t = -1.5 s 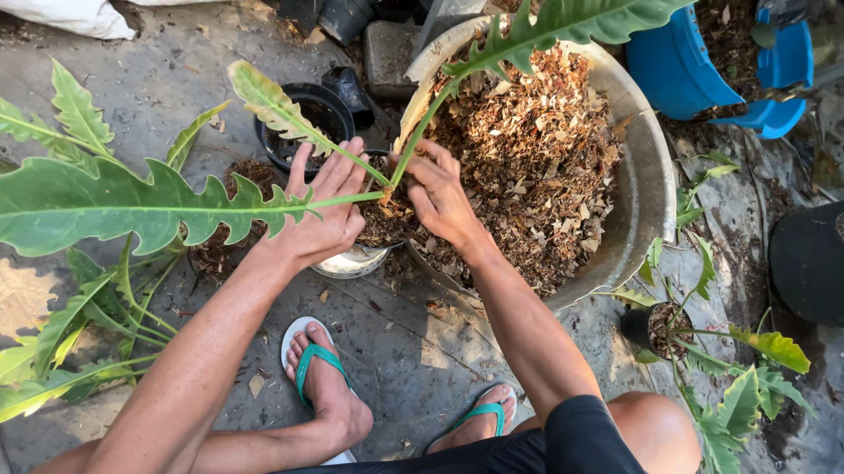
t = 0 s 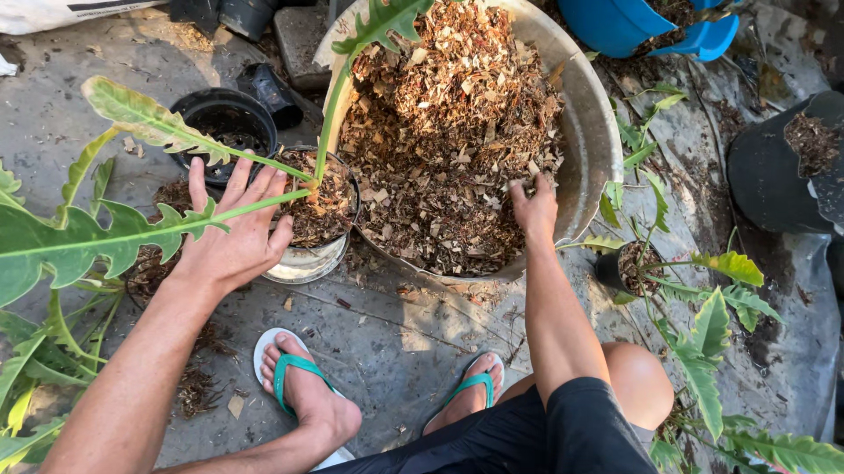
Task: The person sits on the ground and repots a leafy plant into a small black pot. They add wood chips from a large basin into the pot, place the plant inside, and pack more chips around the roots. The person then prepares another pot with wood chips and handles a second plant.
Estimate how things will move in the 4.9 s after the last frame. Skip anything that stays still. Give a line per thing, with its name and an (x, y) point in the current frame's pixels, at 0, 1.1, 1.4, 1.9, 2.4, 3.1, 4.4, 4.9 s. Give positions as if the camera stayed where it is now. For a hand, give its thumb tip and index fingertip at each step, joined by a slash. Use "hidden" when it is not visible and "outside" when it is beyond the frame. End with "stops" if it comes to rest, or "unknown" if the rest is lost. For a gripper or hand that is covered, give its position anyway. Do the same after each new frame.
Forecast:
left hand: (284, 221)/(277, 170) (258, 251)/(254, 226) (265, 235)/(260, 225) (269, 232)/(259, 218) (259, 233)/(259, 229) (276, 227)/(267, 221) (274, 224)/(262, 223) (273, 222)/(263, 216)
right hand: (514, 183)/(540, 174) (505, 191)/(509, 181) (486, 191)/(486, 176) (466, 192)/(469, 183) (332, 184)/(333, 167) (322, 187)/(319, 169) (335, 200)/(327, 183) (309, 190)/(296, 175)

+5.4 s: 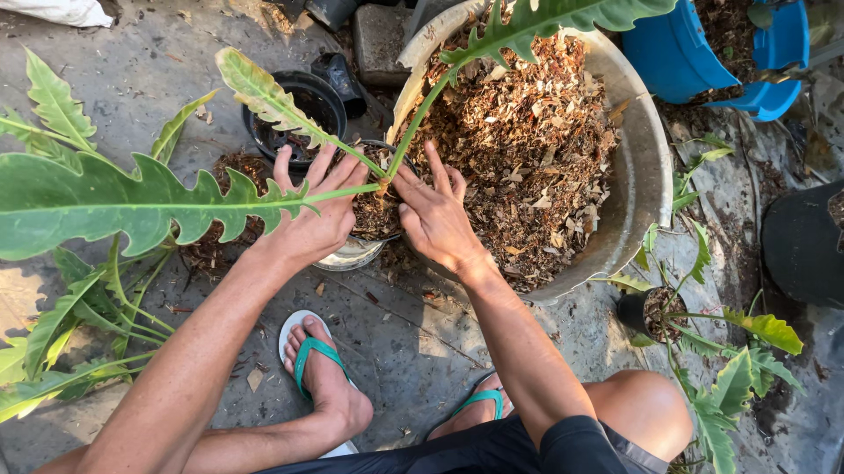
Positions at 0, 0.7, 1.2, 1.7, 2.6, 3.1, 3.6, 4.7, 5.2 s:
small black pot with leafy plant: (372, 194) (374, 192) (376, 187) (373, 189) (549, 177) (699, 359) (607, 367) (614, 355) (614, 355)
small black plastic pot: (294, 117) (294, 117) (294, 117) (294, 117) (294, 117) (294, 117) (294, 117) (294, 117) (322, 118)
left hand: (348, 209)/(360, 168) (345, 212)/(358, 172) (350, 215)/(357, 168) (363, 216)/(356, 164) (408, 176)/(400, 138) (458, 201)/(457, 198) (457, 208)/(456, 207) (223, 225)/(218, 241) (283, 143)/(268, 133)
right hand: (406, 209)/(393, 173) (400, 226)/(398, 204) (374, 248)/(367, 228) (418, 209)/(416, 189) (604, 223)/(590, 195) (693, 398)/(685, 383) (597, 388)/(595, 380) (588, 338)/(574, 335) (481, 244)/(486, 241)

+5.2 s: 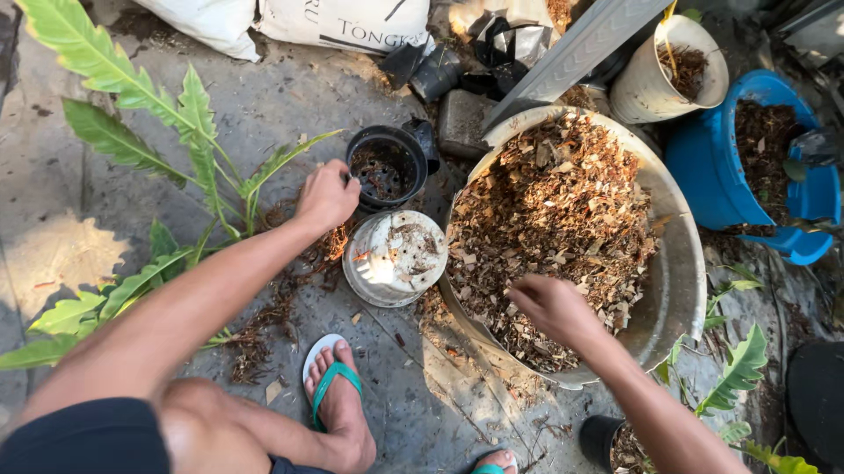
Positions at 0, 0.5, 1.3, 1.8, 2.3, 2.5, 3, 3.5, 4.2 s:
small black plastic pot: (385, 167) (382, 167) (538, 223) (580, 275) (569, 273) (579, 278) (572, 265) (575, 280) (556, 274)
left hand: (355, 180)/(343, 170) (352, 173)/(340, 173) (520, 206)/(518, 177) (550, 275)/(553, 230) (545, 271)/(546, 228) (551, 275)/(554, 231) (543, 261)/(544, 217) (549, 286)/(550, 238) (553, 283)/(548, 233)
right hand: (513, 299)/(517, 299) (412, 185)/(420, 181) (591, 241)/(604, 227) (555, 262)/(535, 245) (553, 294)/(544, 280) (556, 278)/(551, 258) (556, 305)/(535, 283) (564, 262)/(564, 235) (553, 307)/(540, 286)

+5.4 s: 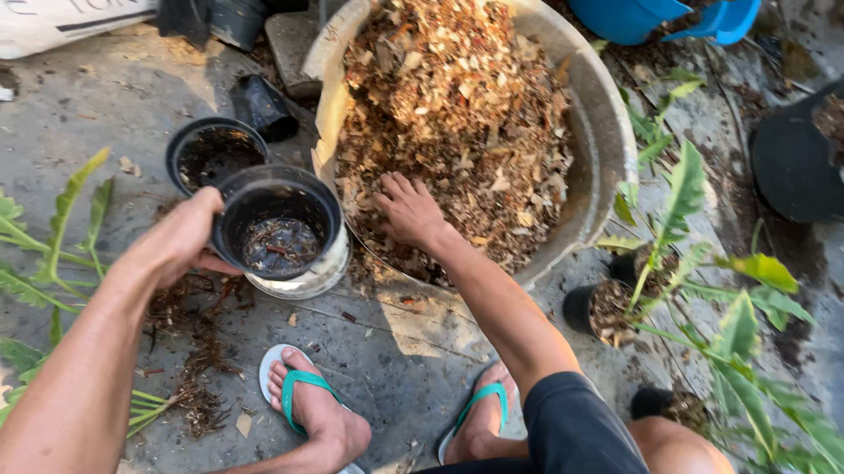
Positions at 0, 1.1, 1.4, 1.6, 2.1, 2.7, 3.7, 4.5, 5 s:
small black plastic pot: (278, 224) (284, 232) (290, 233) (288, 233) (289, 231) (288, 231) (326, 212) (438, 218) (438, 222)
left hand: (217, 204)/(251, 216) (224, 225)/(227, 197) (225, 224)/(222, 194) (228, 226)/(223, 195) (232, 222)/(217, 186) (227, 218)/(205, 182) (273, 219)/(296, 195) (408, 224)/(400, 185) (402, 229)/(395, 182)
right hand: (379, 228)/(374, 187) (352, 161)/(351, 112) (368, 149)/(364, 123) (368, 177)/(358, 162) (344, 161)/(352, 107) (382, 253)/(363, 205) (473, 202)/(486, 167) (430, 239)/(429, 194) (434, 224)/(423, 208)

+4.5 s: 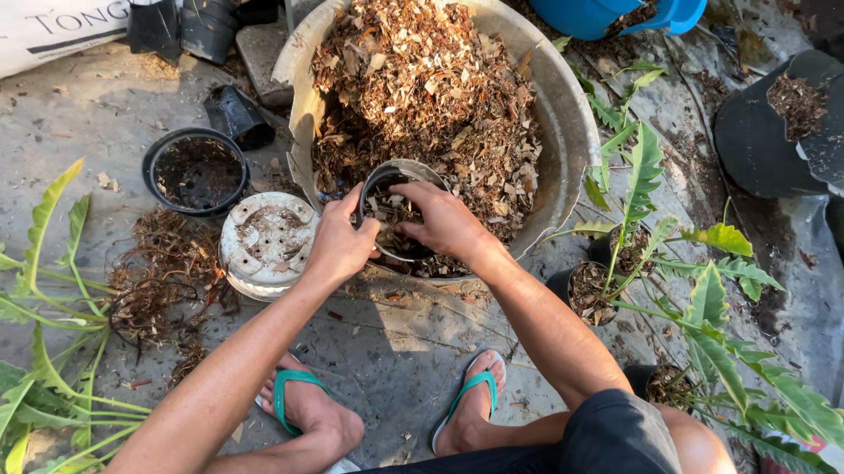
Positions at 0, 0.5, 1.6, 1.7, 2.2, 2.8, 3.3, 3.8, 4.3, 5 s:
small black plastic pot: (402, 211) (402, 214) (247, 223) (248, 226) (268, 210) (371, 187) (341, 174) (338, 188) (283, 210) (264, 233)
bare-root leafy plant: (63, 329) (63, 329) (63, 329) (63, 329) (63, 329) (63, 329) (63, 329) (63, 329) (63, 329) (64, 348)
left hand: (372, 218)/(363, 181) (367, 223)/(357, 178) (205, 254)/(196, 211) (207, 258)/(199, 217) (230, 246)/(213, 192) (237, 210)/(227, 199) (222, 202)/(214, 192) (239, 247)/(196, 233) (201, 241)/(215, 236) (109, 322)/(104, 335)
right hand: (395, 231)/(391, 187) (399, 217)/(387, 202) (408, 183)/(407, 174) (408, 177)/(406, 168) (361, 200)/(356, 190) (406, 212)/(399, 207) (364, 208)/(360, 200) (370, 219)/(366, 213) (331, 222)/(319, 223) (331, 193)/(329, 181)

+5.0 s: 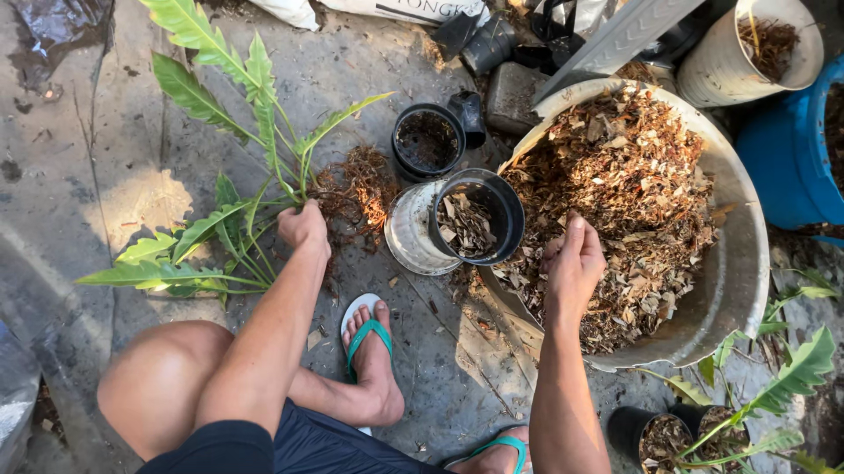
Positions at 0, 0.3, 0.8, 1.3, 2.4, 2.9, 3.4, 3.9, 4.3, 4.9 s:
bare-root leafy plant: (280, 200) (284, 195) (297, 178) (322, 164) (350, 155) (303, 131) (243, 201) (217, 200) (165, 202) (140, 228)
leafy plant with root ball: (261, 125) (261, 125) (261, 125) (261, 125) (261, 125) (261, 125) (264, 98) (271, 103) (297, 81) (365, 71)
left hand: (312, 203)/(300, 209) (314, 194)/(313, 199) (314, 178)/(312, 179) (331, 173)/(320, 174) (362, 168)/(365, 165) (331, 145)/(325, 159) (279, 228)/(274, 227) (260, 227)/(235, 217) (222, 213)/(206, 214) (205, 221)/(205, 223)
right hand: (579, 223)/(568, 213) (554, 226)/(547, 219) (536, 220)/(535, 208) (420, 224)/(426, 197) (381, 191)/(388, 180) (367, 181)/(363, 154) (333, 182)/(331, 171) (325, 186)/(331, 168) (330, 157)/(338, 143) (391, 107)/(406, 97)

